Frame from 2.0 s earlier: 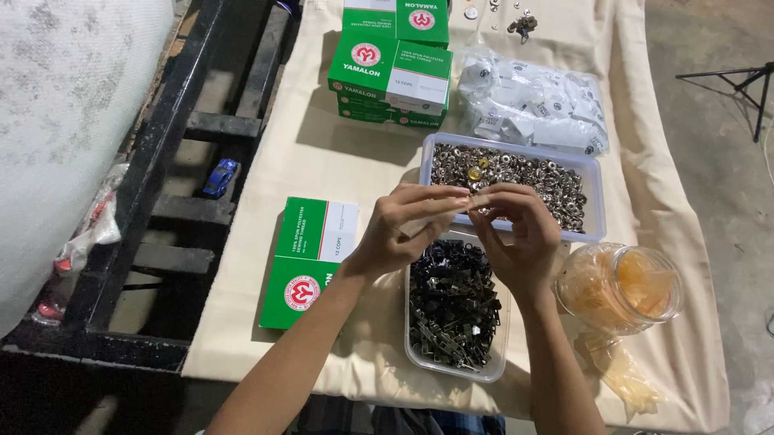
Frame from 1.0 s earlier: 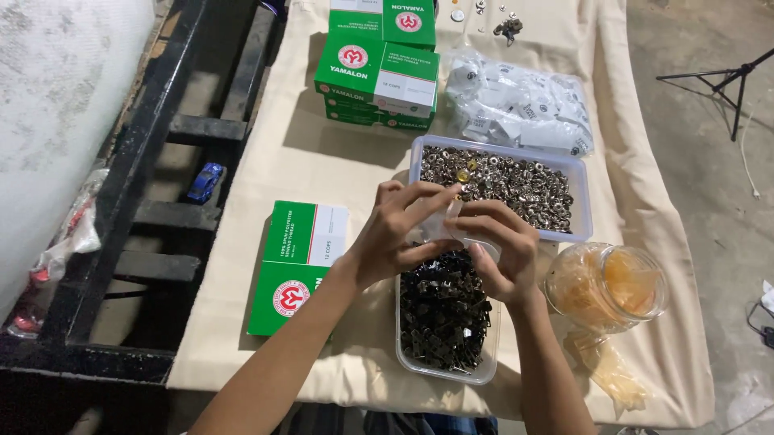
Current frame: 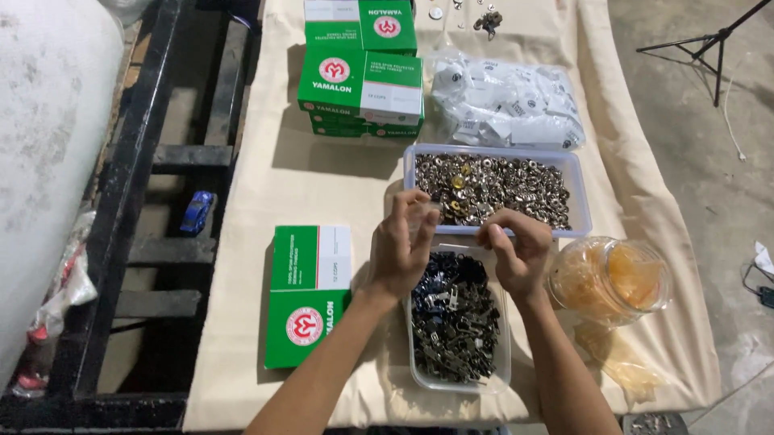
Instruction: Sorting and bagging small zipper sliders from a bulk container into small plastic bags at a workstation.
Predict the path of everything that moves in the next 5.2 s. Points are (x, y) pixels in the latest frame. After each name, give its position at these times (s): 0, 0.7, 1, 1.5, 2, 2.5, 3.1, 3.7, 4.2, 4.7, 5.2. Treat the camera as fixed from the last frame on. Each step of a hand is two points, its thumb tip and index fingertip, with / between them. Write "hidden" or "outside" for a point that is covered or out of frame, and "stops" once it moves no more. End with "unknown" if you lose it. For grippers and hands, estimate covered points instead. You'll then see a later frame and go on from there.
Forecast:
small clear plastic bag: (418, 217) (401, 248) (381, 225) (399, 225) (399, 233) (401, 228) (410, 228) (410, 232) stops
clear tub of dark zipper sliders: (457, 315) (451, 316) (441, 312) stops
metal zipper slider: hidden hidden hidden hidden (434, 270) (442, 244) (437, 207) (433, 219) (440, 220) (436, 227) (435, 226)
left hand: (437, 218)/(430, 204) (407, 257)/(410, 255) (411, 236)/(390, 216) (425, 234)/(422, 198) (430, 235)/(419, 182) (423, 243)/(417, 177) (432, 241)/(421, 184) (438, 246)/(424, 189) stops
right hand: (488, 224)/(475, 240) (467, 253)/(475, 283) (464, 257)/(477, 275) (448, 335)/(435, 304) (452, 274)/(442, 266) (453, 246)/(436, 235) (448, 215)/(439, 193) (446, 223)/(432, 200) (454, 217)/(448, 202) (438, 226)/(448, 211) (444, 221)/(454, 211)

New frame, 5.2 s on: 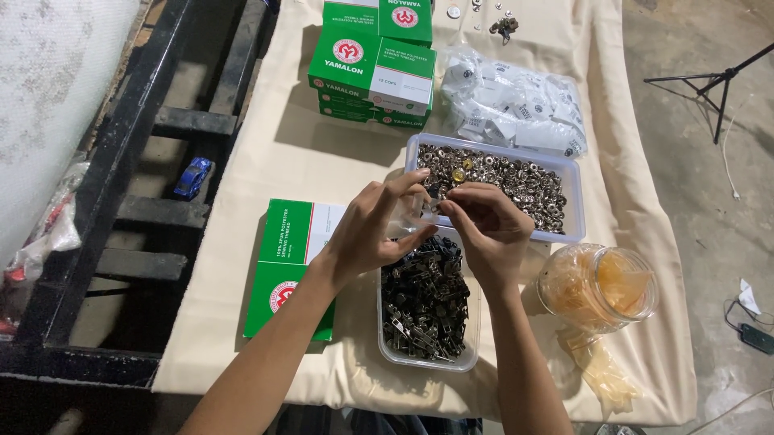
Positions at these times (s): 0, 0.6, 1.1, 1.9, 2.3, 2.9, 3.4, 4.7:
small clear plastic bag: (409, 211) (412, 214) (411, 216) (397, 182) (395, 190) (360, 178) (410, 208) (407, 192)
metal zipper slider: hidden hidden hidden hidden hidden (417, 253) (444, 201) hidden
left hand: (435, 230)/(429, 170) (427, 235)/(429, 171) (423, 236)/(427, 175) (408, 194)/(405, 169) (407, 203)/(411, 176) (322, 151)/(383, 139) (436, 227)/(433, 178) (411, 212)/(415, 171)
right hand: (442, 202)/(453, 193) (432, 211)/(423, 207) (430, 234)/(429, 228) (431, 242)/(426, 224) (422, 269)/(420, 259) (433, 263)/(421, 257) (463, 204)/(478, 208) (446, 234)/(446, 218)

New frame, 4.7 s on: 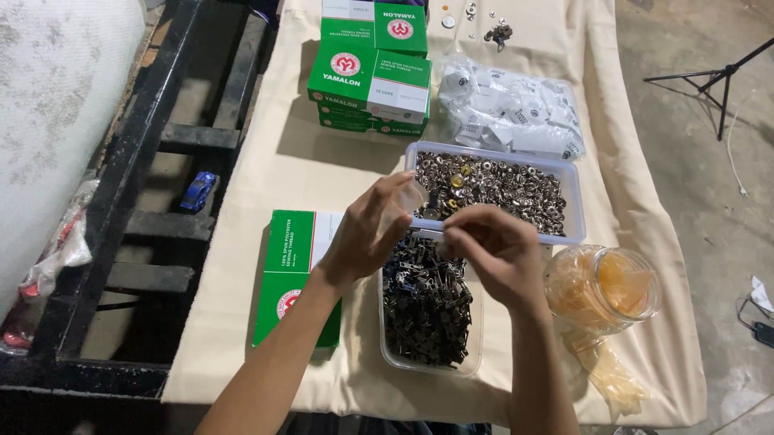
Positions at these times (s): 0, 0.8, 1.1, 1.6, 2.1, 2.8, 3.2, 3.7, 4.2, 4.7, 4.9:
small clear plastic bag: (404, 201) (413, 209) (405, 199) (406, 208) (411, 212) (400, 214) (406, 219) (420, 217) (423, 217) (427, 227) (410, 206)
metal zipper slider: hidden hidden hidden hidden hidden hidden (448, 256) (445, 246) (461, 220) (446, 223) hidden
left hand: (409, 219)/(411, 180) (426, 227)/(429, 183) (409, 214)/(418, 182) (409, 221)/(417, 197) (426, 220)/(417, 197) (415, 231)/(414, 202) (425, 252)/(421, 197) (434, 232)/(432, 198) (437, 229)/(440, 204) (443, 233)/(448, 209) (424, 215)/(411, 190)
right hand: (442, 241)/(442, 225) (456, 216)/(442, 202) (433, 269)/(436, 256) (433, 263)/(436, 260) (443, 269)/(438, 263) (446, 282)/(441, 263) (455, 268)/(447, 256) (448, 243)/(450, 233) (473, 223)/(484, 225) (453, 224)/(456, 226) (472, 233)/(468, 225)

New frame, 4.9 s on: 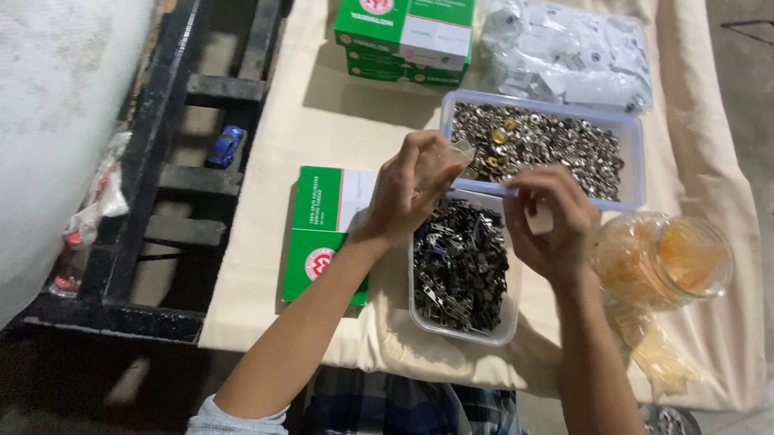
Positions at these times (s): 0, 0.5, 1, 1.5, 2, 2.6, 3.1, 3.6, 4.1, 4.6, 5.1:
small clear plastic bag: (444, 161) (414, 145) (432, 154) (452, 178) (453, 186) (421, 153) (437, 147) (431, 159) (442, 160) stops
metal zipper slider: hidden hidden (483, 222) (504, 173) (479, 183) hidden hidden hidden hidden hidden hidden
left hand: (459, 172)/(446, 143) (418, 133)/(438, 123) (450, 166)/(455, 122) (473, 193)/(478, 149) (475, 198)/(479, 163) (435, 157)/(442, 137) (438, 170)/(448, 136) (434, 161)/(443, 146) (448, 168)/(453, 144) (453, 178)/(456, 143) (448, 174)/(451, 139)
right hand: (513, 193)/(508, 184) (480, 249)/(481, 226) (491, 232)/(482, 221) (521, 173)/(531, 175) (487, 183)/(501, 186) (465, 227)/(462, 205) (460, 225)/(461, 211) (467, 272)/(458, 229) (460, 249)/(452, 230) (466, 295)/(457, 250) (488, 249)/(475, 216)

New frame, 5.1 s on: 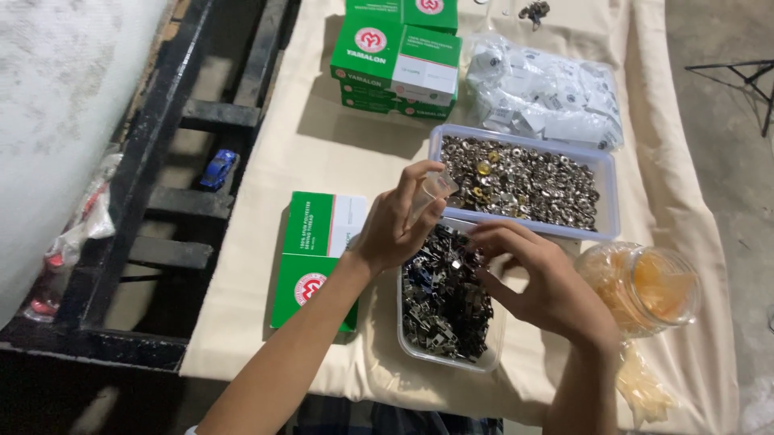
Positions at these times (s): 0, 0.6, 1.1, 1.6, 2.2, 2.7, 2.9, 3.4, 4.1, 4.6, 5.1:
small clear plastic bag: (433, 191) (437, 196) (436, 200) (440, 205) (448, 213) (425, 204) (408, 193) (419, 183) (432, 188) (405, 177) (406, 191)
metal zipper slider: hidden hidden (466, 295) (503, 197) (466, 214) hidden hidden hidden hidden hidden hidden
left hand: (439, 207)/(442, 174) (446, 209)/(450, 173) (450, 216)/(453, 173) (459, 228)/(452, 179) (468, 226)/(467, 199) (455, 207)/(439, 203) (432, 181)/(449, 195) (422, 177)/(435, 157) (442, 196)/(455, 169) (385, 163)/(426, 144) (412, 169)/(415, 168)
right hand: (476, 279)/(464, 247) (460, 305)/(468, 304) (468, 308)/(464, 297) (498, 215)/(510, 193) (469, 217)/(469, 209) (479, 220)/(481, 203) (467, 226)/(469, 232) (454, 265)/(450, 246) (448, 278)/(448, 250) (462, 260)/(454, 246) (477, 277)/(464, 266)

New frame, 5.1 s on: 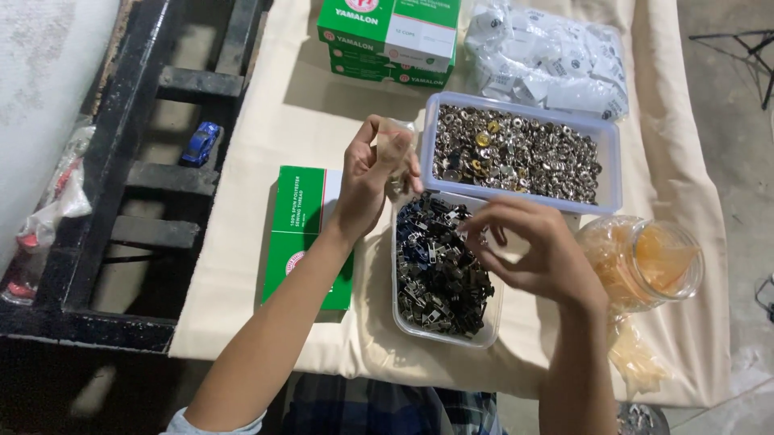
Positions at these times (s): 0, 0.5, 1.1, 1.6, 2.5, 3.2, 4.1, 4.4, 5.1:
small clear plastic bag: (398, 161) (400, 143) (423, 154) (425, 169) (426, 173) (428, 167) (438, 183) stops
metal zipper slider: hidden hidden hidden hidden hidden (447, 255) (481, 169) (463, 179) hidden
left hand: (403, 136)/(407, 135) (396, 125)/(409, 103) (421, 170)/(448, 127) (437, 187)/(437, 148) (436, 194)/(442, 148) (439, 185)/(442, 145) (469, 199)/(465, 154) (466, 205)/(463, 155) (469, 207)/(465, 156)
right hand: (472, 250)/(459, 239) (443, 309)/(440, 290) (471, 273)/(466, 262) (469, 278)/(460, 267) (468, 258)/(461, 253) (456, 265)/(449, 250) (473, 174)/(473, 163) (459, 183)/(459, 166) (469, 183)/(461, 159)

